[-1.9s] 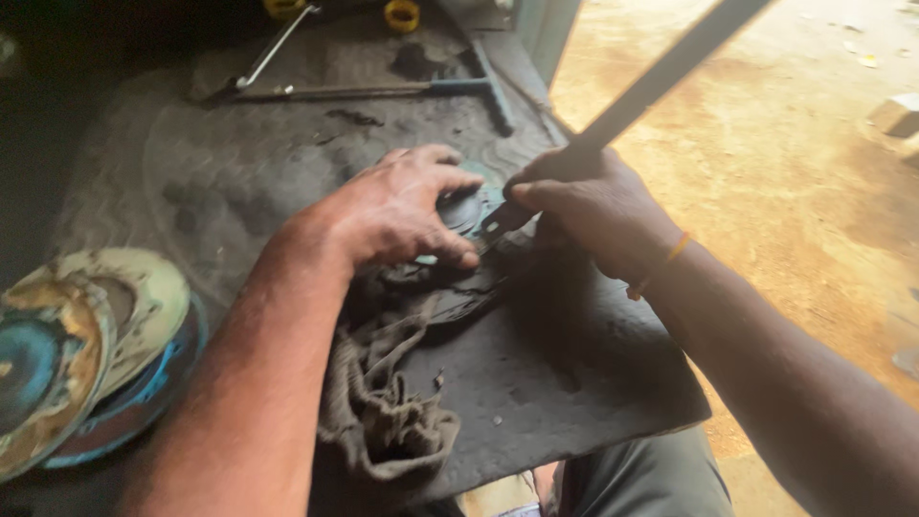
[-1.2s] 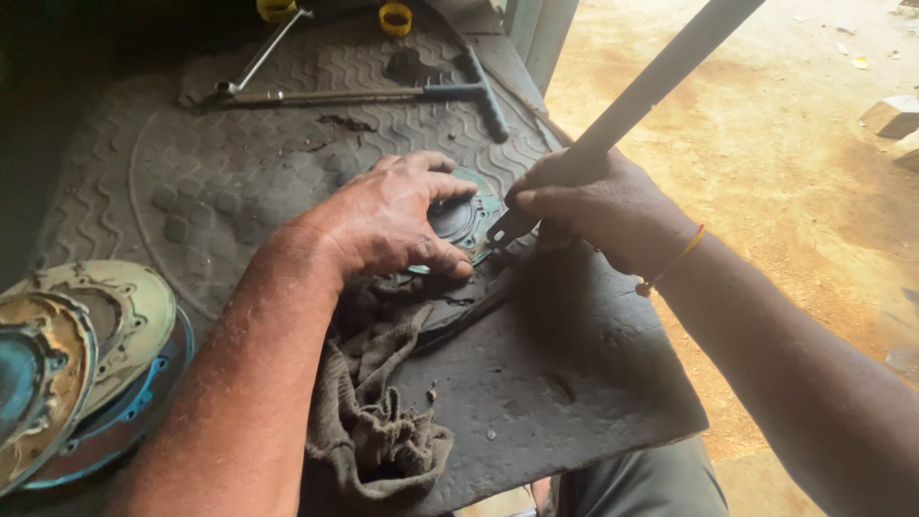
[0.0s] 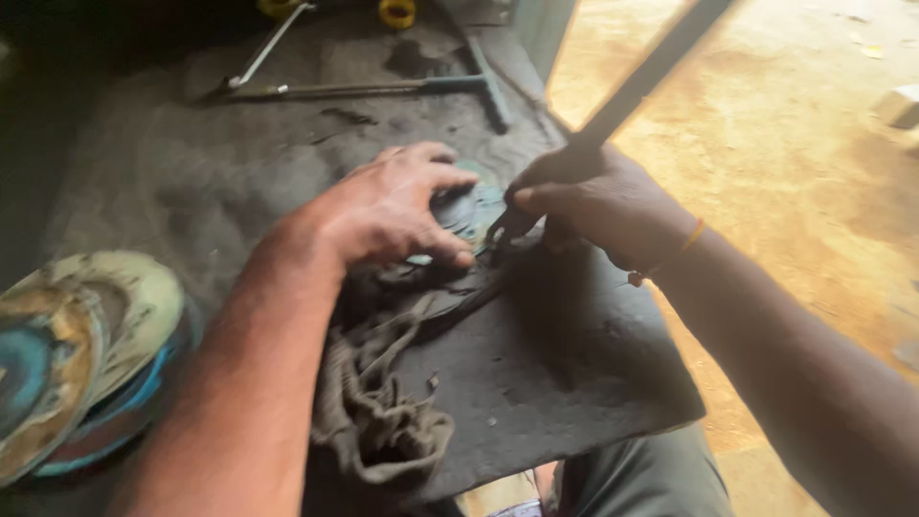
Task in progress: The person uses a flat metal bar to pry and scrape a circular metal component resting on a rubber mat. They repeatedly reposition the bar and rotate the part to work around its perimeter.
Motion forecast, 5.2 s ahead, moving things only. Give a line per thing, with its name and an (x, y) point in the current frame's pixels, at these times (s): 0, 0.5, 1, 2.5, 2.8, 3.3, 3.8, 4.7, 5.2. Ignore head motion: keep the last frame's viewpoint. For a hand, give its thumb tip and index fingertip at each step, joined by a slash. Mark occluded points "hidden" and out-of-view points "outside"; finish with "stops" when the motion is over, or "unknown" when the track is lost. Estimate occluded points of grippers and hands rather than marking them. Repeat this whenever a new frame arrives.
long flat metal bar: (635, 89) (745, 160) (742, 165) (634, 365) (641, 358) (653, 315) (653, 340) (664, 319) (653, 315)
small teal circular metal plate: (442, 213) (446, 207) (464, 215) (444, 217) stops
left hand: (465, 270)/(476, 175) (473, 271)/(476, 170) (500, 237)/(491, 223) (473, 267)/(466, 167) (474, 265)/(467, 167) (475, 266)/(470, 169) (471, 260)/(469, 166) (477, 263)/(468, 166) (480, 260)/(466, 165)
right hand: (514, 195)/(501, 190) (594, 171)/(579, 159) (611, 154)/(598, 154) (521, 261)/(507, 252) (521, 262)/(512, 252) (521, 249)/(506, 238) (522, 248)/(516, 232) (518, 238)/(510, 230) (520, 223)/(512, 211)

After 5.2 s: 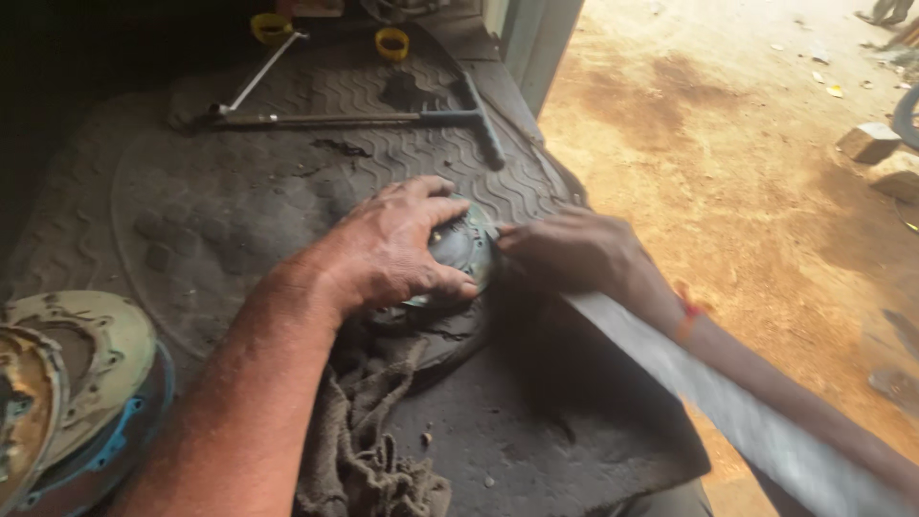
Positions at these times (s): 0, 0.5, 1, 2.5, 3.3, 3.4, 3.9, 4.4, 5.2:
long flat metal bar: (653, 355) (650, 357) (679, 355) (580, 94) (558, 90) (548, 93) (613, 101) (575, 100) (570, 108)
right hand: (517, 256)/(509, 244) (512, 259)/(503, 248) (518, 266)/(496, 254) (490, 204)/(480, 190) (498, 212)/(496, 203) (502, 203)/(492, 200) (526, 190)/(514, 182) (521, 197)/(510, 184) (523, 196)/(524, 181)

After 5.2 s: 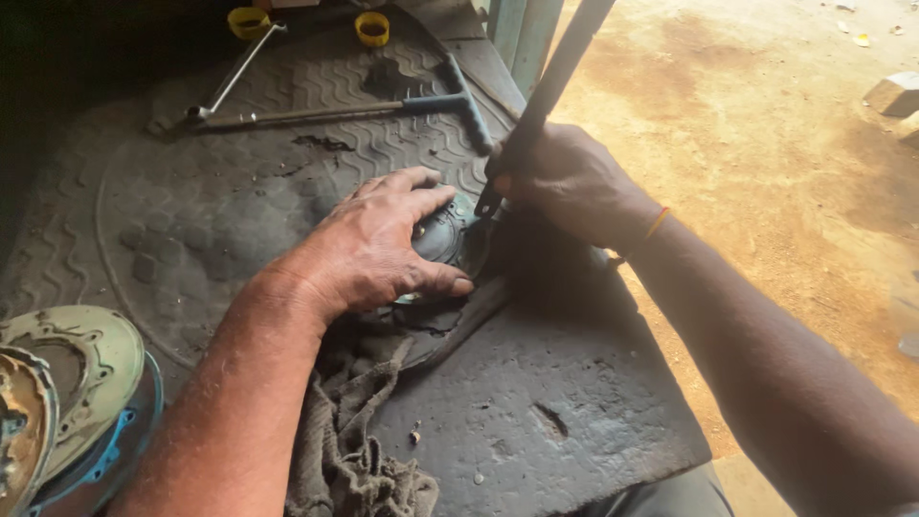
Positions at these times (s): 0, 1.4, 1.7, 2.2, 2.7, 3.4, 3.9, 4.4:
long flat metal bar: (550, 86) (603, 86) (582, 88) (551, 85) (545, 85) (522, 91) (523, 94) (515, 102)
small teal circular metal plate: (431, 240) (433, 218) stops
left hand: (471, 296)/(453, 179) (493, 266)/(429, 167) (458, 295)/(434, 167) (461, 297)/(430, 174) stops
right hand: (507, 183)/(509, 167) (518, 171)/(523, 154) (514, 170)/(520, 148) (503, 186)/(502, 168) (504, 179)/(497, 172) (499, 199)/(488, 192) (490, 189)/(494, 179) (494, 184)/(490, 177)

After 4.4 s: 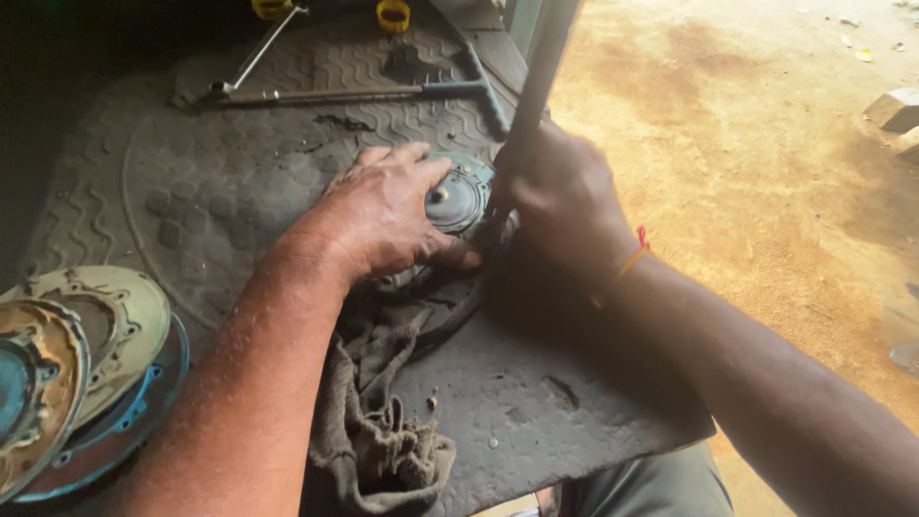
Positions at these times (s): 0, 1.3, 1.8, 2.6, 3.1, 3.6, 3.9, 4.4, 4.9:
long flat metal bar: (537, 89) (628, 85) (607, 81) (607, 86) (597, 87) (587, 95) (591, 94) (582, 98) (577, 95)
left hand: (478, 275)/(447, 157) (469, 263)/(446, 155) stops
right hand: (512, 169)/(508, 162) (530, 165)/(530, 151) (532, 166)/(530, 158) (528, 171)/(524, 163) (519, 187)/(514, 177) stops

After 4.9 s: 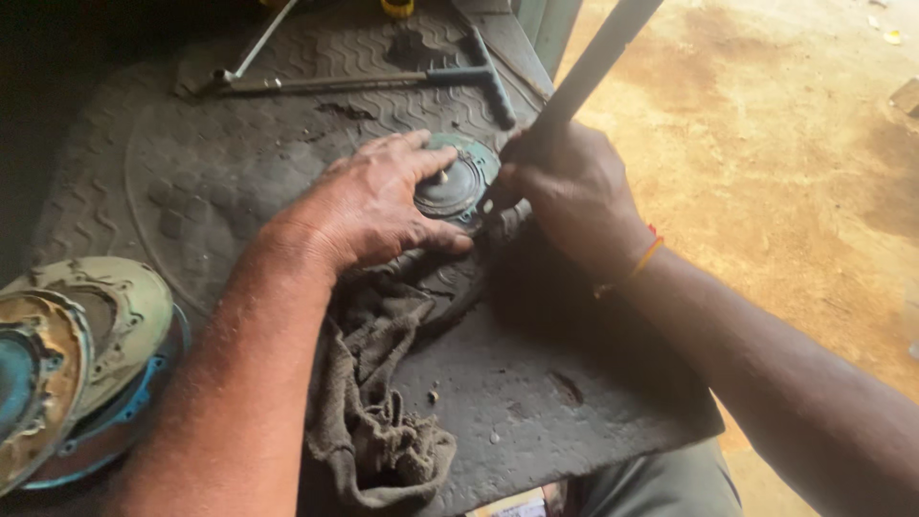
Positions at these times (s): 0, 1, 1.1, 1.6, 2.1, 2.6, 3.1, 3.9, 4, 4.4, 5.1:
long flat metal bar: (577, 86) (669, 67) (685, 68) (634, 72) (582, 79) (585, 80) (593, 74) (573, 78) (574, 82) (563, 81) (572, 82)
small teal circular metal plate: (444, 185) (446, 196) (447, 196) (430, 211) (436, 205) stops
left hand: (466, 254)/(454, 145) (464, 230)/(451, 170) (450, 209)/(445, 180) (434, 193)/(418, 191) (456, 262)/(453, 174) stops
right hand: (514, 178)/(514, 166) (550, 143)/(545, 135) (561, 139)/(560, 127) (533, 162)/(534, 147) (513, 178)/(510, 172) (517, 172)/(518, 160) (515, 160)/(514, 153) (506, 164)/(504, 152) (510, 162)/(509, 155) (500, 171)/(501, 158) (510, 156)/(508, 145)

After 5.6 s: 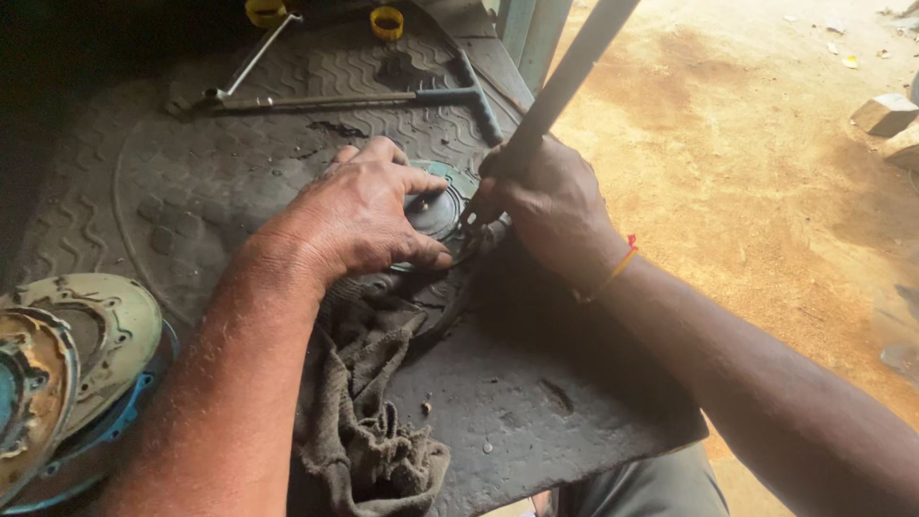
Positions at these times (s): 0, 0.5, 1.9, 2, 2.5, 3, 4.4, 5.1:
long flat metal bar: (557, 95) (549, 93) (595, 85) (584, 87) (572, 87) (540, 89) (284, 276) (284, 276)
small teal circular metal plate: (424, 213) (423, 213) (423, 222) (425, 220) (422, 219) (330, 123) (310, 142) (311, 138)
dirty grey-brown rag: (366, 414) (366, 414) (366, 414) (366, 414) (366, 414) (366, 414) (423, 127) (646, 124)
left hand: (445, 272)/(442, 182) (443, 273)/(442, 184) (428, 211)/(419, 202) (425, 209)/(418, 202) (425, 208)/(416, 196) (320, 107)/(294, 108) (293, 121)/(273, 130) (290, 126)/(272, 137)
right hand: (490, 180)/(489, 171) (489, 178)/(488, 167) (513, 179)/(513, 165) (512, 183)/(509, 169) (503, 184)/(494, 178) (508, 192)/(483, 171) (455, 102)/(437, 98) (638, 157)/(622, 164)

